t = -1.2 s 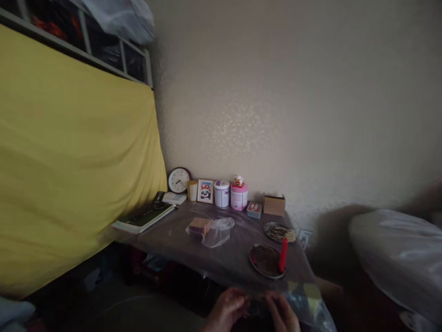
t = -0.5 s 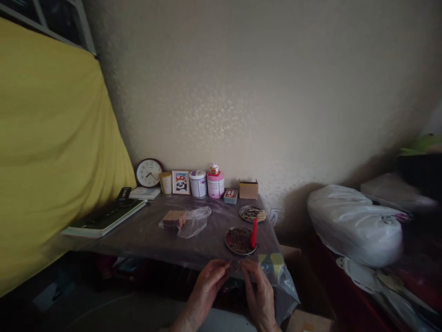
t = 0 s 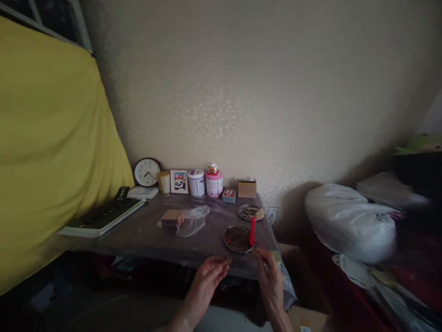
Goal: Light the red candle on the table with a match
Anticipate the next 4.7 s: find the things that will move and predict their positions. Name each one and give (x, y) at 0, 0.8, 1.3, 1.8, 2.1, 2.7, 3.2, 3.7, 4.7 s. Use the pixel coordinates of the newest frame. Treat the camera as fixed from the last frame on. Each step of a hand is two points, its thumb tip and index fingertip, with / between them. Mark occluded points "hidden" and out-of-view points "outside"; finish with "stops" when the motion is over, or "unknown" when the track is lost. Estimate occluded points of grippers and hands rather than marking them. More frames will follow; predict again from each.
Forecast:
wooden match: (251, 248) (259, 243) (264, 232) (264, 221) (262, 218) (259, 219) (258, 219) (258, 219) (304, 214)
small flat matchbox striker: (227, 262) (209, 262) (212, 258) (211, 261) (210, 262) stops
left hand: (220, 267)/(223, 263) (201, 265)/(205, 263) (205, 259)/(208, 256) (204, 261)/(207, 259) (202, 262)/(205, 260) (202, 265)/(205, 262) stops
right hand: (256, 258)/(254, 254) (268, 247)/(266, 245) (271, 236)/(270, 235) (272, 225)/(272, 226) (269, 221)/(269, 222) (265, 222)/(266, 225) (264, 222)/(264, 224) (264, 221)/(265, 224) (309, 213)/(306, 220)

